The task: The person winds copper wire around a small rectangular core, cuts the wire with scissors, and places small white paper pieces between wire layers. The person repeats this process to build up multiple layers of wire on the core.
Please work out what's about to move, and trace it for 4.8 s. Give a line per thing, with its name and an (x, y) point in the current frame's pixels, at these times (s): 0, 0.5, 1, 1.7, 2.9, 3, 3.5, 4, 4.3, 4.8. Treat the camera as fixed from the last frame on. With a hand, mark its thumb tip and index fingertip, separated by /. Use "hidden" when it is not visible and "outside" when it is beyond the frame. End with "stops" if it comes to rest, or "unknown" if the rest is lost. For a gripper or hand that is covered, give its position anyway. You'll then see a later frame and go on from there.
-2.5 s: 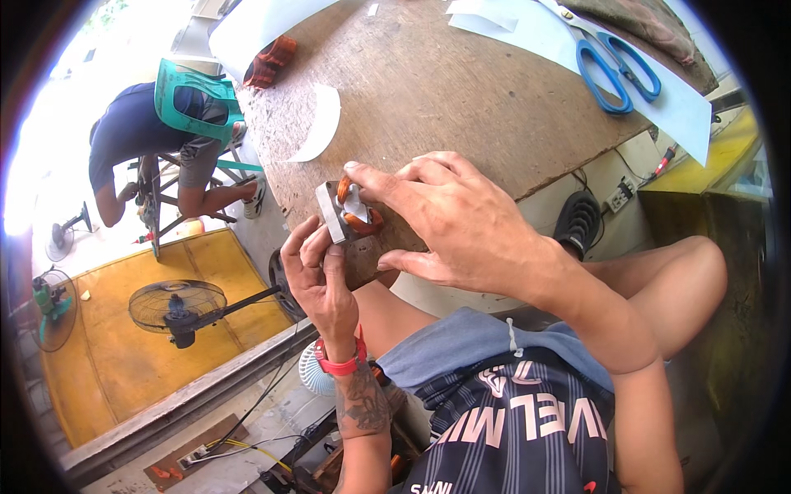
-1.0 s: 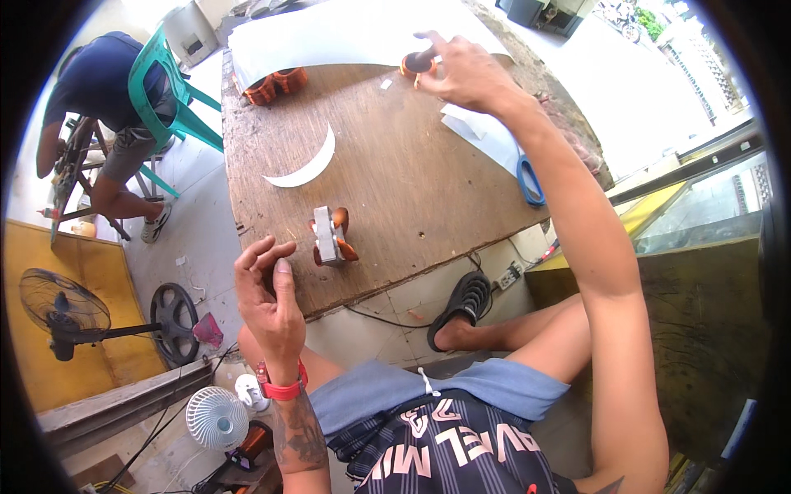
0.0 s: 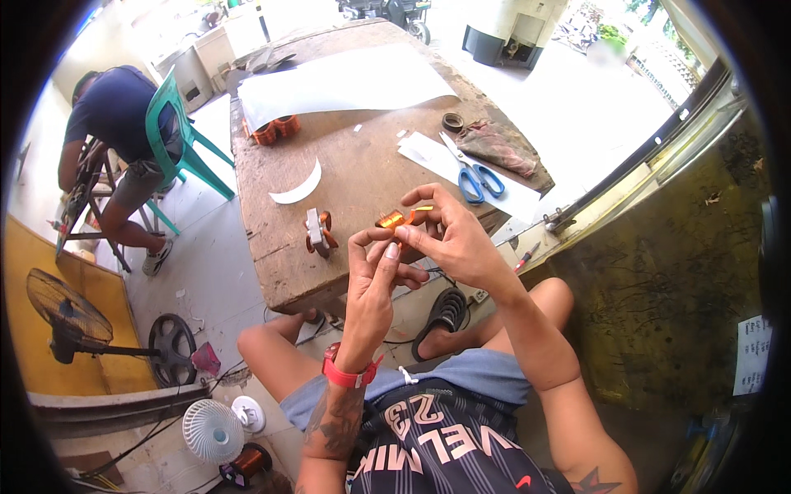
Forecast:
blue-handled scissors: (470, 170) (470, 170) (473, 167) (443, 317) (452, 343) (450, 341) (426, 303) (406, 303) (425, 347) (421, 361)
copper wire coil: (395, 224) (396, 262) (396, 308) (389, 300) (380, 302) (379, 301) (386, 306) (379, 312) (384, 319) (385, 321)
copper wire coil: (395, 224) (396, 262) (396, 308) (389, 300) (380, 303) (379, 301) (386, 307) (378, 313) (384, 319) (385, 321)
left hand: (388, 246)/(393, 234) (384, 266)/(388, 247) (378, 301)/(384, 280) (387, 299)/(386, 273) (357, 295)/(378, 274) (360, 295)/(370, 270) (380, 311)/(380, 284) (374, 314)/(369, 291) (369, 322)/(377, 309) (369, 326)/(377, 308)
right hand: (404, 230)/(407, 207) (446, 202)/(448, 199) (481, 179)/(485, 155) (440, 348)/(444, 305) (445, 378)/(440, 349) (442, 378)/(440, 345) (409, 316)/(414, 289) (399, 311)/(407, 286) (419, 373)/(428, 338) (421, 392)/(431, 354)

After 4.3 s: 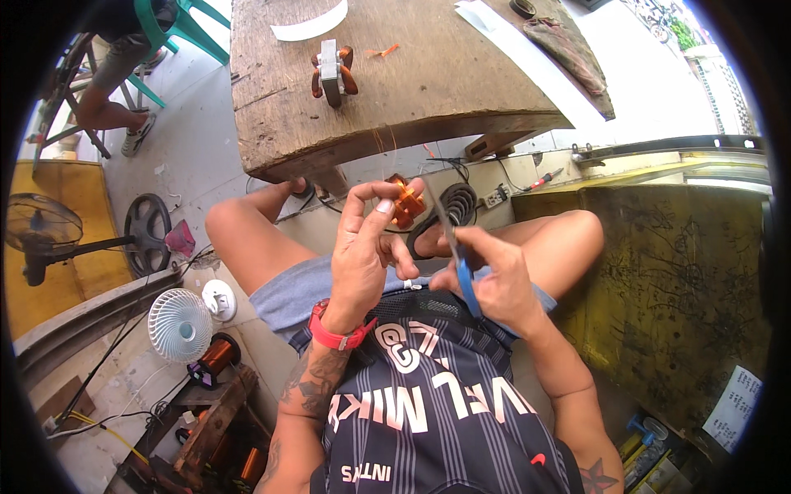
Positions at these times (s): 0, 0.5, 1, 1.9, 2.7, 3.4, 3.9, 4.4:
blue-handled scissors: (456, 253) (444, 270) (442, 267) (563, 57) (557, 52) stops
copper wire coil: (404, 201) (407, 205) (407, 210) (400, 204) (463, 177) (571, 48) outside (404, 30)
copper wire coil: (404, 201) (404, 204) (403, 209) (402, 206) (482, 175) (571, 39) outside outside
left hand: (379, 202)/(391, 188) (378, 207)/(392, 186) (382, 211)/(396, 191) (398, 206)/(400, 180) (501, 210)/(485, 139) (417, 67)/(406, 56) (425, 301)/(424, 265) (390, 315)/(420, 263)
right hand: (431, 282)/(449, 238) (425, 304)/(445, 258) (424, 301)/(443, 255) (561, 72)/(572, 53) (484, 182)/(460, 181) (590, 35)/(563, 30) outside (396, 21)/(403, 36)

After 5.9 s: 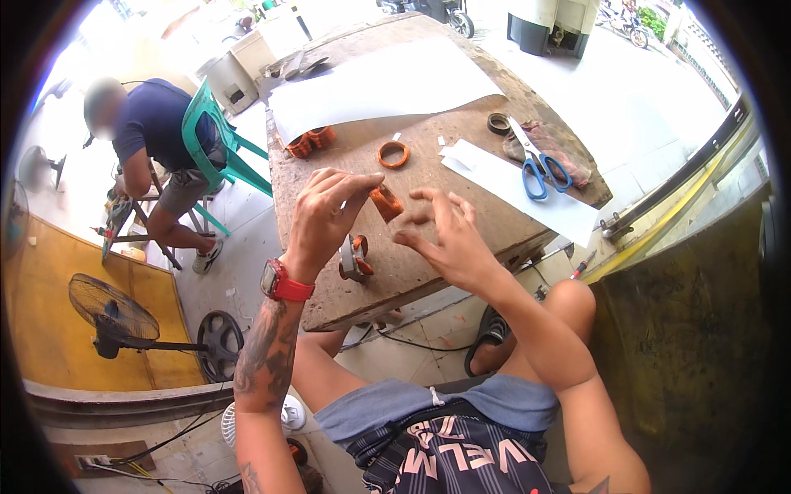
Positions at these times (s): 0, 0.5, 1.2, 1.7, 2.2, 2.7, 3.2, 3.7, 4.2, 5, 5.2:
copper wire coil: (386, 203) (378, 190) (396, 207) (395, 184) (386, 200) (390, 206) (393, 198) (387, 221) (383, 230) (384, 240) (387, 239)
left hand: (366, 191)/(380, 177) (359, 181)/(371, 166) (389, 198)/(398, 184) (383, 219)/(374, 187) (390, 209)/(362, 173) (391, 209)/(363, 177) (388, 249)/(375, 220) (371, 215)/(379, 190) (367, 217)/(371, 205) (362, 228)/(368, 213) (356, 233)/(369, 216)
right hand: (403, 225)/(412, 207) (483, 279)/(482, 274) (393, 221)/(388, 212) (401, 200)/(387, 199) (391, 226)/(389, 215) (396, 235)/(394, 222) (393, 217)/(382, 215) (391, 240)/(384, 237) (390, 252)/(379, 236) (393, 263)/(383, 250) (395, 264)/(385, 253)

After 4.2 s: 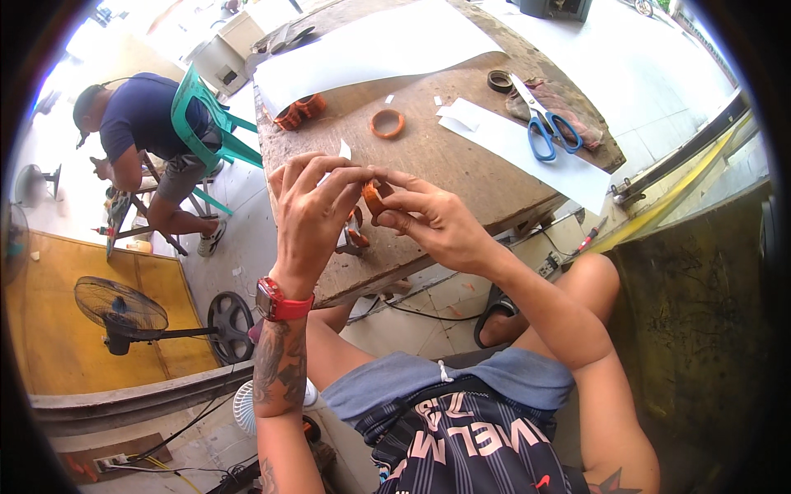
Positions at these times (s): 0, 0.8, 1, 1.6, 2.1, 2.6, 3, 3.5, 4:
metal stator core with copper windings: (352, 235) (352, 235) (352, 235) (352, 235) (352, 235) (352, 235) (331, 237) (332, 244) (334, 244)
copper wire coil: (377, 199) (378, 210) (382, 208) (377, 190) (382, 188) (388, 188) (365, 175) (355, 183) (357, 179)
left hand: (358, 186)/(362, 173) (354, 198)/(359, 182) (349, 204)/(361, 185) (371, 215)/(349, 186) (371, 213)/(345, 182) (334, 219)/(309, 188) (311, 259)/(310, 247) (314, 263)/(314, 251) (312, 265)/(315, 250)
right hand: (386, 222)/(372, 206) (389, 233)/(378, 220) (391, 235)/(381, 223) (387, 222)/(382, 207) (390, 218)/(386, 201) (397, 214)/(394, 200) (369, 189)/(354, 189) (358, 192)/(345, 199) (360, 186)/(346, 196)

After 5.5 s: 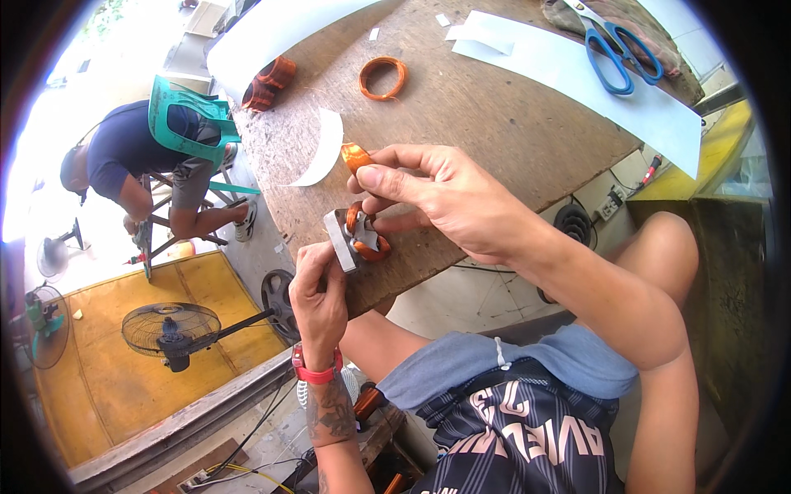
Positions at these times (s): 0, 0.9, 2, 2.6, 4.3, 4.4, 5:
metal stator core with copper windings: (353, 237) (351, 238) (353, 233) (354, 234) (357, 266) (356, 266) (361, 260)
copper wire coil: (357, 161) (351, 177) (352, 156) (350, 164) (386, 234) (385, 234) (386, 240)
left hand: (335, 261)/(341, 244) (340, 258)/(342, 240) (344, 256)/(344, 237) (339, 252)/(342, 234) (356, 287)/(349, 266) (356, 287)/(350, 266) (355, 282)/(353, 260)
right hand: (362, 174)/(348, 185) (356, 189)/(346, 203) (356, 163)/(344, 180) (354, 172)/(345, 190) (426, 253)/(420, 237) stops

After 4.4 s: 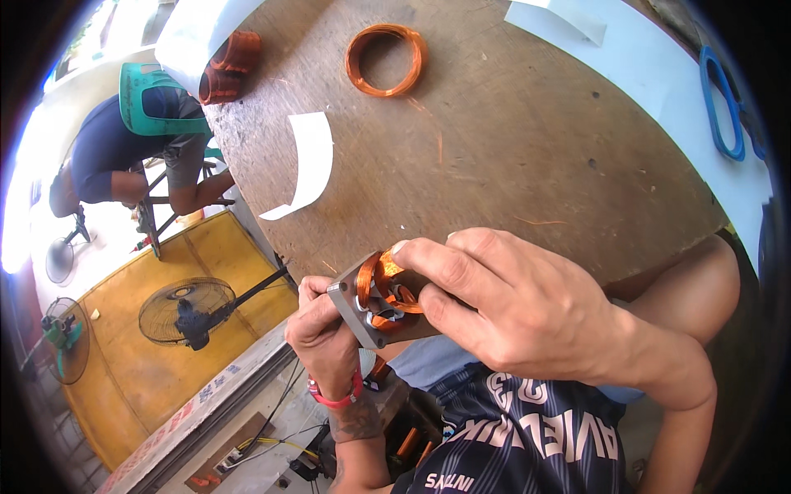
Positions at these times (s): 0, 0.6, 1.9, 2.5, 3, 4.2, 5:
metal stator core with copper windings: (367, 300) (375, 295) (378, 287) (380, 289) (377, 289) (378, 309) (368, 320)
copper wire coil: (400, 279) (402, 289) (401, 288) (393, 297) hidden (395, 313) (385, 312)
left hand: (369, 305)/(360, 288) (367, 302)/(364, 284) (373, 296)/(371, 276) (379, 294)/(368, 285) (373, 299)/(364, 295) (405, 330)/(375, 306) (409, 331)/(369, 304)
right hand: (449, 305)/(443, 287) (451, 304)/(445, 284) (451, 305)/(442, 286) (446, 323)/(434, 292) (418, 324)/(419, 300) (434, 327)/(413, 310) (425, 323)/(411, 308)

